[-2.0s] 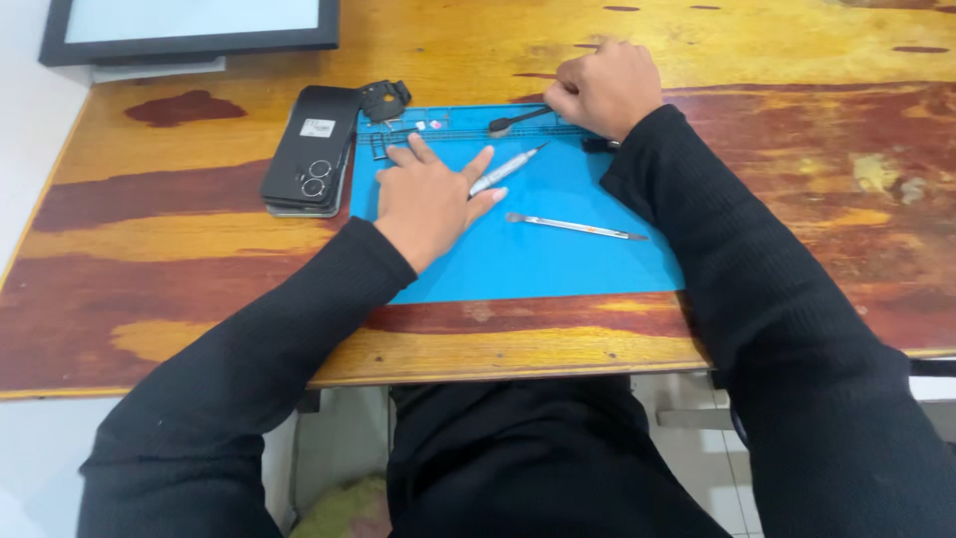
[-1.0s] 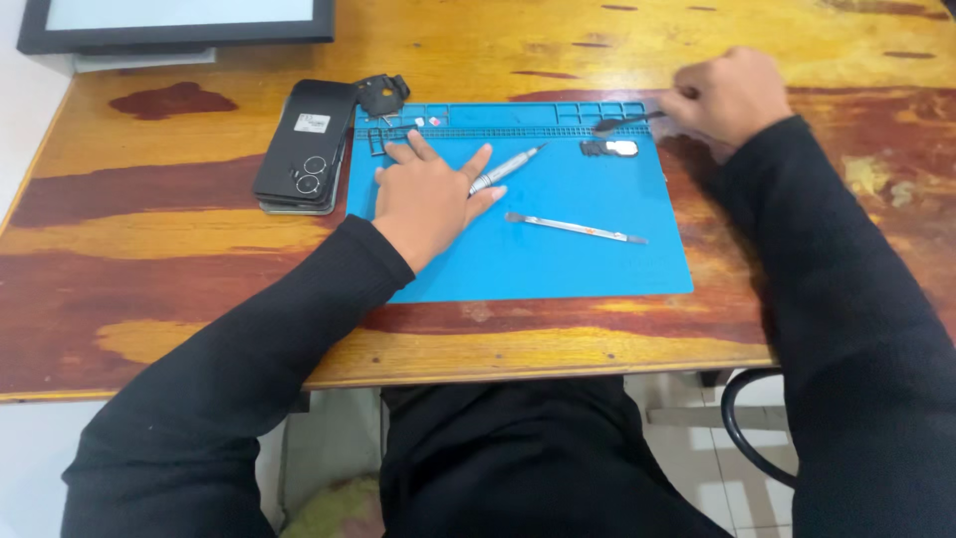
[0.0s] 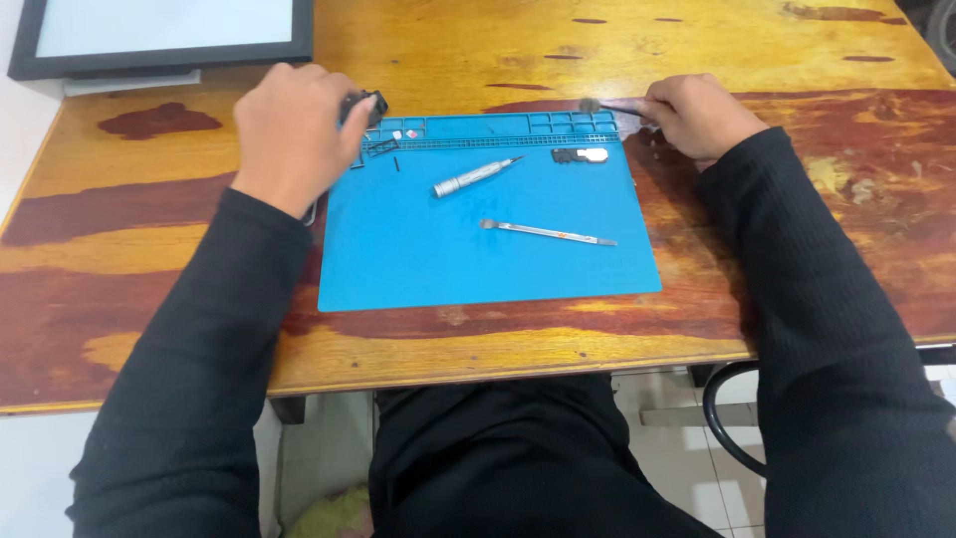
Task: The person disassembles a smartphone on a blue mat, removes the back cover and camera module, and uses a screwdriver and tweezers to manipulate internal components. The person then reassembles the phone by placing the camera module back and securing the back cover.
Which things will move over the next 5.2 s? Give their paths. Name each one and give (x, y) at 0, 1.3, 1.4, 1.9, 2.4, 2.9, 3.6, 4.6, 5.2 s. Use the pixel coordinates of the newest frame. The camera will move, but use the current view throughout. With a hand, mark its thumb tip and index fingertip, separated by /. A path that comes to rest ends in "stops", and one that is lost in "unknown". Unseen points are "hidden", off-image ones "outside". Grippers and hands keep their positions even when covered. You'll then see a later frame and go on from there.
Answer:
small black brush: (621, 108) (535, 177) (533, 182) (529, 177) (534, 195) (557, 201) (556, 195) stops
thin metal pry tool: (548, 233) (548, 233) (548, 233) (548, 233) (548, 233) (549, 210) (551, 201) (554, 198) hidden
black phone back cover: (287, 156) (287, 156) (287, 156) (287, 156) (287, 156) (287, 156) (295, 156) (215, 162) (214, 164)
left hand: (366, 103)/(351, 101) (468, 177)/(475, 158) (482, 202)/(489, 170) (462, 173)/(454, 168) (401, 140)/(361, 140) (315, 144)/(230, 114) (319, 165)/(249, 160) (239, 170)/(171, 160) (256, 130)/(187, 146)
right hand: (643, 104)/(651, 111) (549, 174)/(561, 198) (545, 178)/(556, 203) (547, 180)/(559, 181) (548, 200)/(553, 192) (575, 215)/(570, 198) stops

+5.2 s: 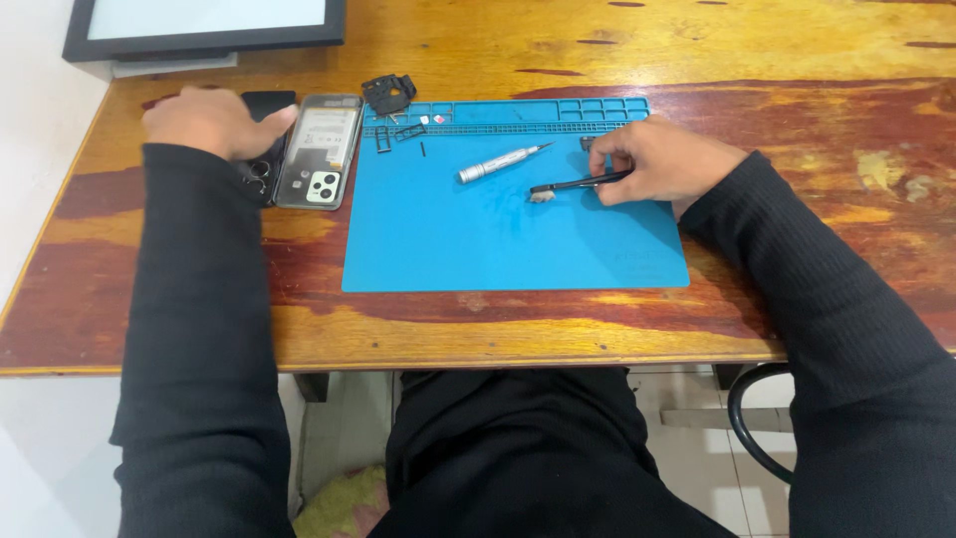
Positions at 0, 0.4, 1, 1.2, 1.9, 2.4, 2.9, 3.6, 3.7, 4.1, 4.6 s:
small black brush: (589, 181) (588, 182) (589, 182) (590, 181) (604, 179) (599, 181) (591, 181) (556, 167) (594, 163) stops
thin metal pry tool: hidden hidden hidden hidden hidden hidden hidden (549, 180) (553, 180) (572, 179) (609, 179)
opened smartphone with exposed battery: (320, 151) (325, 153) (314, 135) (322, 143) (452, 242) (442, 231) (434, 231) stops
clear plastic sheet: (320, 148) (327, 153) (317, 144) (325, 146) (470, 256) (462, 243) (449, 218) (396, 111) (392, 118) (406, 124) (406, 124)
white square camera module: (323, 187) (320, 189) (329, 181) (331, 201) (396, 269) (387, 264) (373, 261) (373, 261) (373, 261) (373, 261) (382, 272)
silver precision screwdriver: (500, 163) (500, 163) (500, 163) (500, 163) (500, 163) (500, 163) (500, 163) (500, 163) (500, 163) (472, 144) (544, 126)
left hand: (291, 116)/(228, 131) (354, 113)/(325, 95) (339, 91)/(288, 67) (360, 103)/(315, 64) (509, 257)/(541, 178) (457, 272)/(448, 189) (428, 254)/(448, 183) (394, 146)/(385, 104) (396, 149)/(390, 110) (401, 244)/(385, 178) (385, 302)/(388, 255)
right hand: (602, 198)/(605, 184) (603, 198)/(605, 183) (601, 198)/(604, 184) (600, 196)/(607, 185) (604, 199)/(607, 185) (604, 199)/(606, 182) (602, 196)/(603, 182) (565, 173)/(566, 150) (528, 169)/(529, 143) (480, 148)/(481, 137) (549, 144)/(543, 123)

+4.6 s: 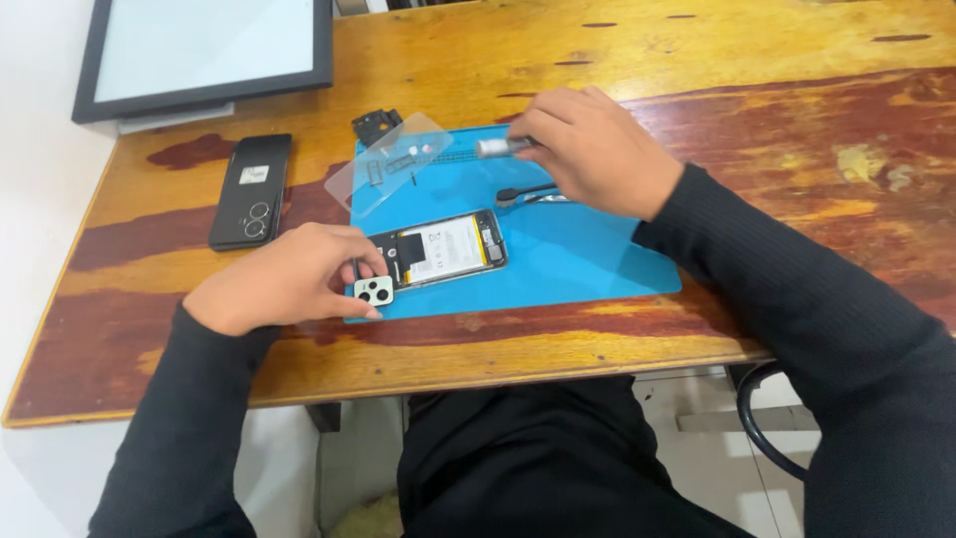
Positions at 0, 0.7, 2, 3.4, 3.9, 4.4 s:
white square camera module: (373, 291) (436, 172) stops
silver precision screwdriver: (512, 146) (559, 140) (472, 227) (491, 219) (480, 223) (517, 200)
left hand: (377, 320)/(378, 274) (422, 179)/(400, 122) (480, 281)/(500, 218) (482, 284)/(491, 227) (482, 286)/(487, 230) (468, 271)/(473, 254)
right hand: (526, 161)/(519, 141) (568, 155)/(563, 133) (494, 259)/(476, 203) (492, 238)/(479, 186) (503, 258)/(486, 195) (519, 211)/(527, 158)

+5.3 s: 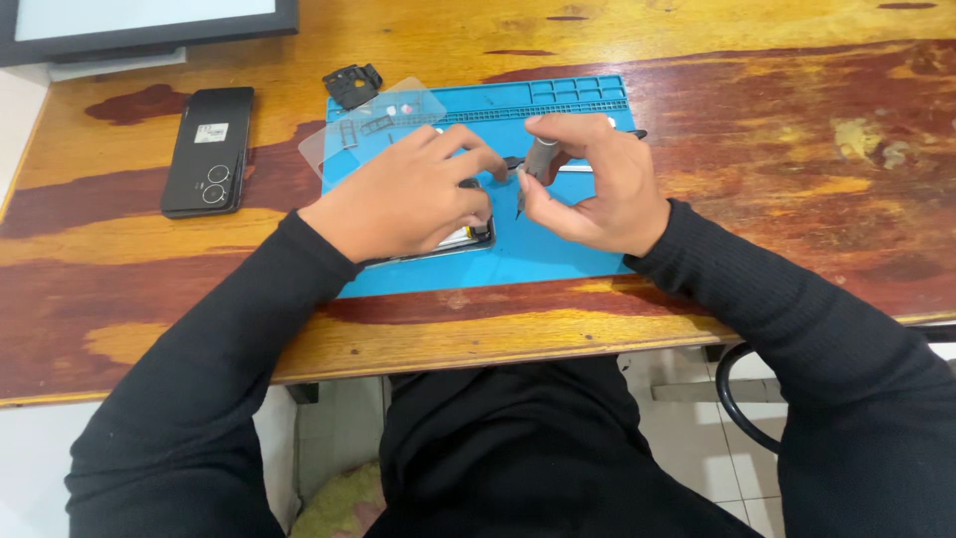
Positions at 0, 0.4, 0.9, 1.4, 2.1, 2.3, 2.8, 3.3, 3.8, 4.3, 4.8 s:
opened smartphone with exposed battery: (424, 235) (424, 228) (408, 224) (410, 230) (409, 230) (408, 229) (405, 232) (413, 229) stops
silver precision screwdriver: (535, 170) (536, 167) (535, 168) (506, 184) (503, 187) (490, 198) (491, 189) (523, 166) (526, 164) (529, 157) (534, 151)
left hand: (477, 229)/(477, 221) (484, 246)/(476, 235) (481, 221)/(497, 206) (463, 222)/(462, 208) (464, 220)/(463, 200) (461, 220)/(460, 198) (462, 231)/(454, 209) (479, 250)/(481, 242) (476, 233)/(477, 229) (479, 224)/(490, 210) (483, 242)/(481, 235)
right hand: (521, 176)/(532, 121) (521, 176)/(531, 118) (522, 177)/(532, 118) (505, 198)/(511, 144) (495, 204)/(496, 146) (507, 219)/(493, 173) (486, 212)/(483, 156) (513, 175)/(535, 114) (515, 174)/(536, 115) (517, 166)/(538, 109) (522, 158)/(547, 102)

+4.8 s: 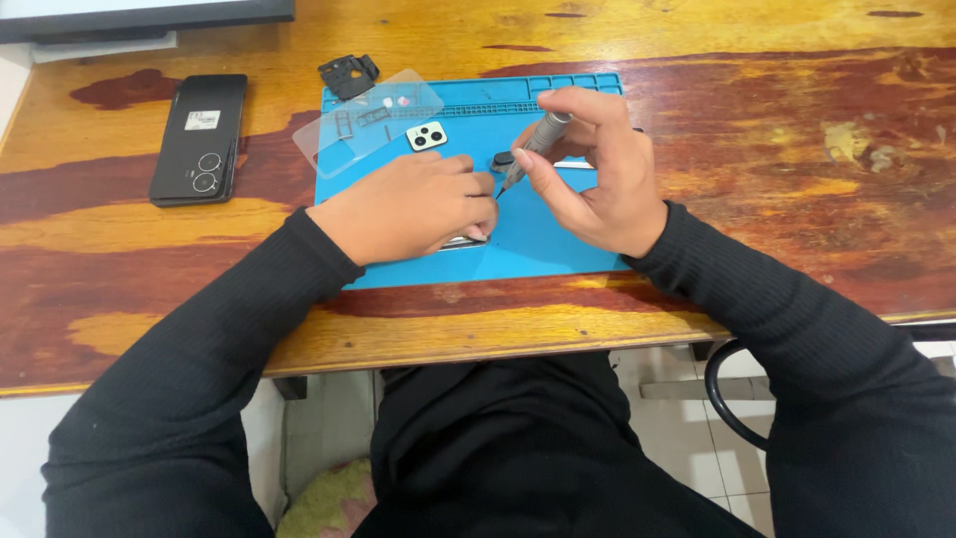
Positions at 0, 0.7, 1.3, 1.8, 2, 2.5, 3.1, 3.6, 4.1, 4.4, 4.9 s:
silver precision screwdriver: (535, 148) (538, 144) (495, 181) (490, 188) (481, 196) (470, 197) (471, 196) (477, 204) (480, 215) (482, 211) (513, 187)
left hand: (480, 238)/(478, 231) (452, 238)/(477, 221) (416, 150)/(417, 142) (421, 149)/(418, 145) (423, 149)/(420, 140) (459, 143)/(443, 136) (459, 139)/(454, 190) (475, 154)/(435, 181) (480, 168)/(435, 195) (469, 185)/(469, 200) (459, 247)/(468, 233)
right hand: (522, 154)/(549, 99) (528, 151)/(556, 94) (492, 193)/(499, 139) (487, 200)/(490, 147) (454, 210)/(467, 160) (469, 229)/(457, 166) (482, 214)/(465, 163) (492, 201)/(474, 174) (485, 207)/(474, 185) (485, 204)/(483, 179) (519, 164)/(521, 151)

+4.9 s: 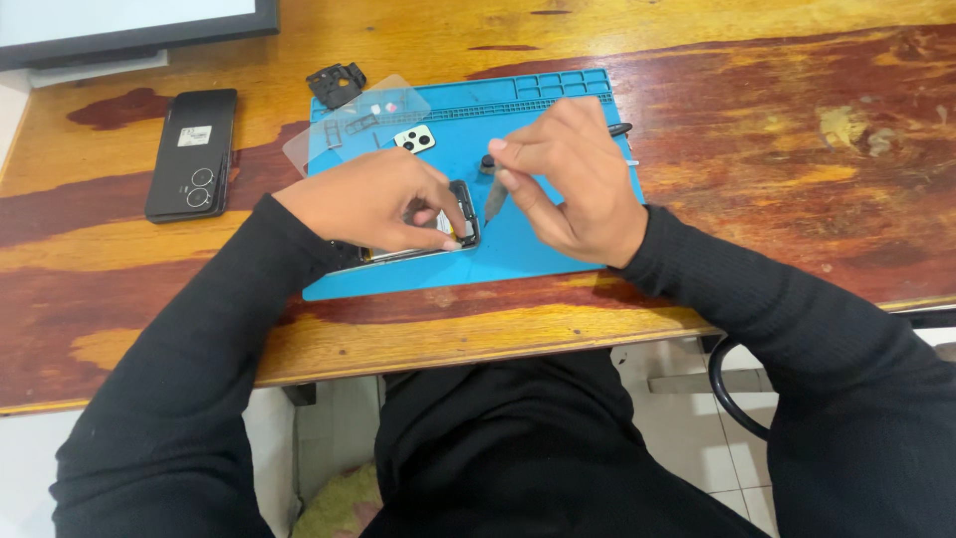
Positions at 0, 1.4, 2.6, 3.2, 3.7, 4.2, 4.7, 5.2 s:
opened smartphone with exposed battery: (400, 230) (399, 228) (406, 227) (410, 233) (408, 231) (404, 227) (404, 227) (450, 237)
silver precision screwdriver: (497, 191) (506, 176) (489, 166) (528, 130) stops
left hand: (449, 252)/(459, 237) (415, 163)/(407, 157) (463, 258)/(456, 187) (472, 266)/(473, 234) (465, 269)/(478, 210) (436, 255)/(450, 184) (431, 259)/(454, 182) (487, 277)/(501, 202)
right hand: (504, 167)/(502, 155) (511, 141)/(507, 121) (489, 175)/(489, 123) (528, 133)/(541, 74) (523, 135)/(533, 77) (520, 136)/(527, 84) (519, 139)/(527, 85) (521, 134)/(533, 80)

